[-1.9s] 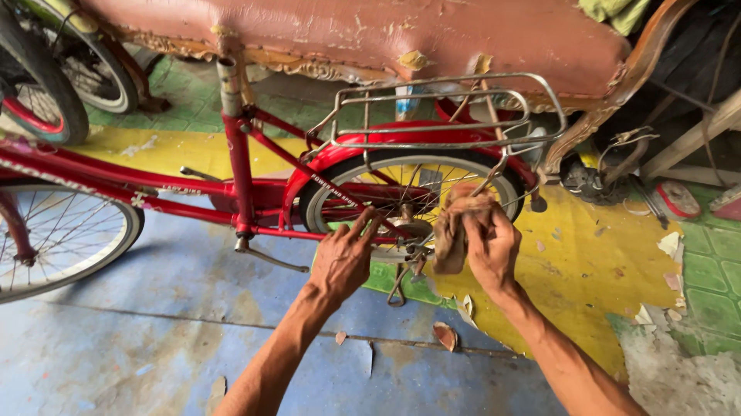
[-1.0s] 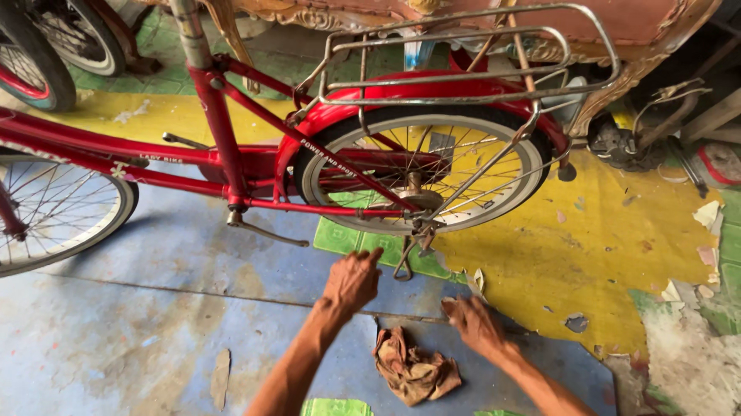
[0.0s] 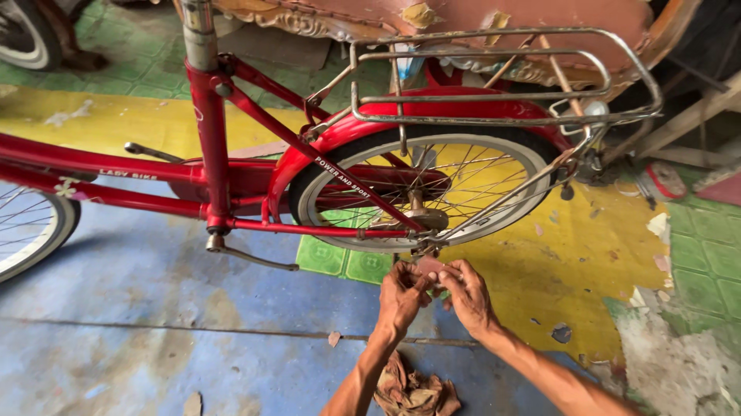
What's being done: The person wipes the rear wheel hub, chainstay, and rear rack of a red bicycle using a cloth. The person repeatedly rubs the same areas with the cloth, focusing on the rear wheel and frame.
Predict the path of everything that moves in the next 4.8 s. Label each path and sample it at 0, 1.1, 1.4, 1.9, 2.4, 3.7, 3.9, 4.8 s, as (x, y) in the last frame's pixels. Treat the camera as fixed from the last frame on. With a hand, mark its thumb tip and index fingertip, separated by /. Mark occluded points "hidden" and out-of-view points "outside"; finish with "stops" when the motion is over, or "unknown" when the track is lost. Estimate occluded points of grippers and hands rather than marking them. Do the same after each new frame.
small reddish sandpaper piece: (428, 269) (427, 274) (422, 278) (395, 254) (376, 247) (386, 250) (387, 250) (375, 250)
left hand: (430, 276)/(420, 278) (402, 257)/(393, 216) (367, 252)/(359, 220) (366, 254)/(355, 225) (356, 250)/(346, 223) (356, 260)/(350, 226) (350, 258)/(348, 225) (355, 257)/(345, 222)
right hand: (439, 276)/(441, 271) (432, 277)/(432, 271) (425, 281)/(424, 280) (392, 252)/(390, 248) (378, 238)/(368, 244) (380, 239)/(371, 249) (375, 241)/(368, 252) (374, 239)/(367, 252)

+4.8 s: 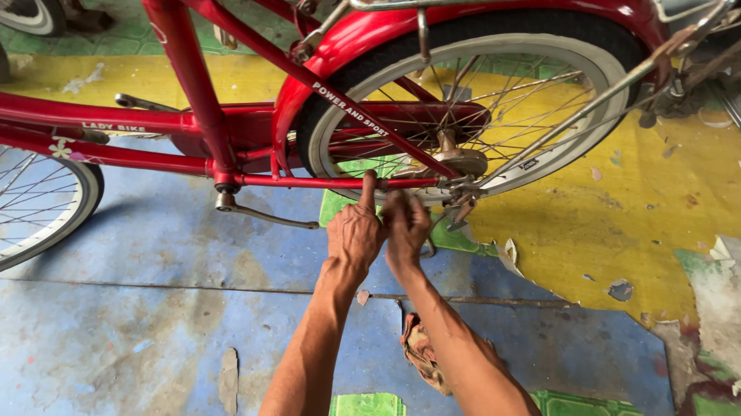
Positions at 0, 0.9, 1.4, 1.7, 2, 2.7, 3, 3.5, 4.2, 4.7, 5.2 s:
small reddish sandpaper piece: (401, 200) (416, 197) (415, 198) (412, 197) (401, 197) (439, 232) (434, 235) (428, 247) (427, 244) (473, 217) (461, 240)
left hand: (381, 211)/(368, 173) (375, 218)/(370, 172) (395, 227)/(370, 173) (374, 223)/(366, 169) (380, 211)/(368, 170) (366, 222)/(368, 168) stops
right hand: (401, 191)/(394, 205) (403, 193)/(396, 204) (411, 200)/(405, 200) (416, 190)/(411, 193) (397, 192)/(394, 197) (433, 232)/(432, 234) (425, 233)/(430, 235) (425, 241)/(424, 247) (436, 232)/(429, 236) (469, 214)/(471, 218) (457, 236)/(467, 248)

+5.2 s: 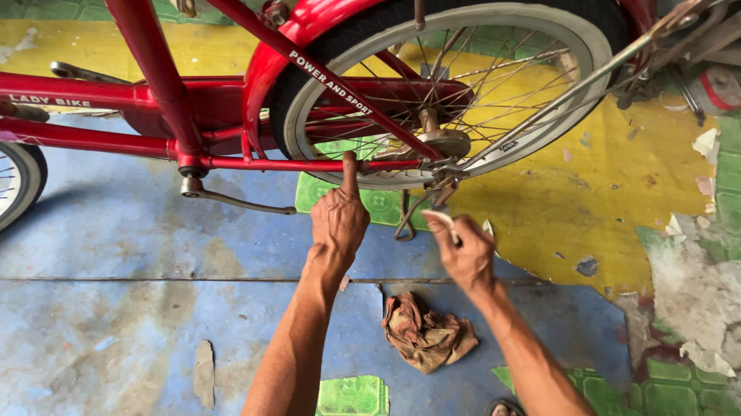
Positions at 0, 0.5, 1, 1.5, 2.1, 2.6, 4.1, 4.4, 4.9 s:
small reddish sandpaper piece: (439, 222) (395, 177) (392, 180) (397, 181) (414, 176) (410, 177) (398, 191) (402, 174) (417, 184)
right hand: (435, 218)/(445, 229) (397, 173)/(391, 177) (386, 177)/(381, 188) (395, 173)/(387, 182) (427, 170)/(415, 181) (422, 170)/(412, 185) (398, 195)/(389, 192) (403, 175)/(394, 178) (416, 185)/(408, 188)

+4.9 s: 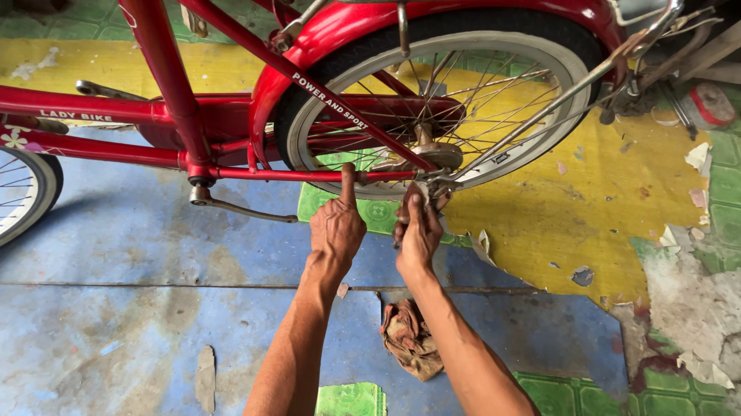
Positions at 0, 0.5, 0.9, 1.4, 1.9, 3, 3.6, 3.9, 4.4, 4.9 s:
small reddish sandpaper piece: (416, 195) (410, 215) (447, 209) (460, 204) (455, 208) (436, 221) (444, 209) (471, 207) (439, 214) (426, 218)
right hand: (415, 196)/(407, 199) (408, 222)/(406, 214) (439, 206)/(452, 217) (455, 210)/(456, 198) (447, 208)/(440, 208) (435, 221)/(437, 230) (446, 213)/(456, 224) (466, 210)/(469, 213) (436, 213)/(434, 229) (424, 221)/(421, 210)

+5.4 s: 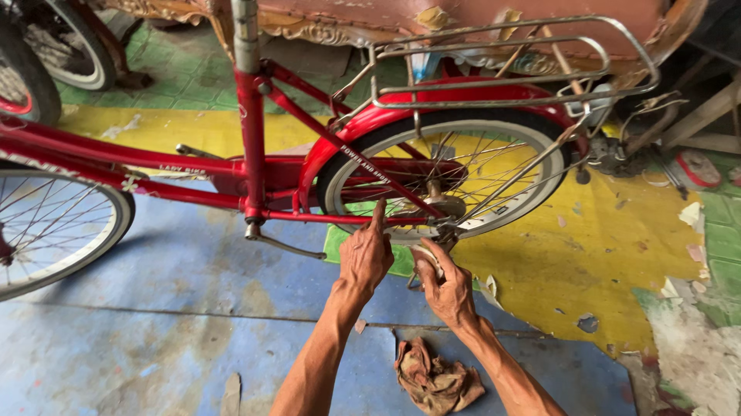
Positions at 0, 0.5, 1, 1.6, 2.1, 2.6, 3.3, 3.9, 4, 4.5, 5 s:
brown cloth rag: (435, 377) (435, 377) (435, 377) (435, 377) (435, 377) (435, 377) (435, 377) (435, 377) (435, 377) (413, 321) (405, 240)
small reddish sandpaper piece: (425, 259) (423, 231) (419, 229) (436, 236) (445, 238) (443, 239) (428, 269) (405, 275) (395, 273) (370, 258) hidden
left hand: (384, 241)/(378, 199) (389, 229)/(390, 185) (393, 235)/(379, 184) (408, 224)/(389, 174) (417, 224)/(400, 162) (404, 218)/(388, 165) (398, 221)/(389, 173) (401, 276)/(402, 282) (388, 272)/(391, 278) (366, 262)/(363, 265) (358, 232)/(355, 228)
right hand: (421, 263)/(423, 240) (428, 242)/(450, 189) (426, 241)/(433, 193) (435, 241)/(439, 206) (443, 245)/(447, 208) (444, 245)/(444, 205) (423, 269)/(422, 259) (413, 280)/(404, 272) (418, 306)/(422, 285) (421, 291)/(424, 288) (406, 229)/(412, 225)

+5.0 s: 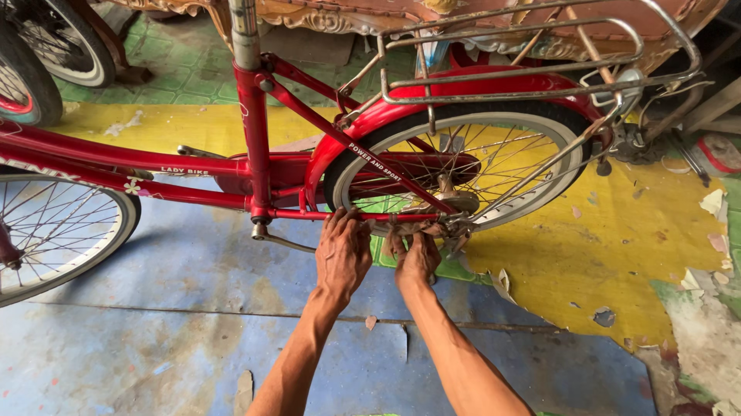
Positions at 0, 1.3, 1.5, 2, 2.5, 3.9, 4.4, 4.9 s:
brown cloth rag: (415, 236) (494, 266) (594, 206) (535, 188) outside (561, 38) (554, 53) (547, 66)
small reddish sandpaper piece: hidden (412, 221) (452, 211) hidden hidden hidden hidden hidden
red bicycle: (277, 176) (277, 176) (277, 176) (285, 168) (282, 162) (262, 165) (258, 164) (245, 174)
left hand: (366, 227)/(363, 223) (416, 227)/(415, 225) (455, 225)/(459, 211) (510, 44)/(495, 41) (481, 109)/(473, 87) (466, 192)/(448, 176) (455, 193)/(437, 187) (442, 181)/(423, 169)
right hand: (415, 223)/(421, 218) (460, 242)/(453, 238) (550, 195)/(541, 181) (500, 212)/(493, 210) (690, 96)/(666, 94) (553, 135)/(553, 135) (554, 141)/(536, 144) (537, 154)/(516, 161)

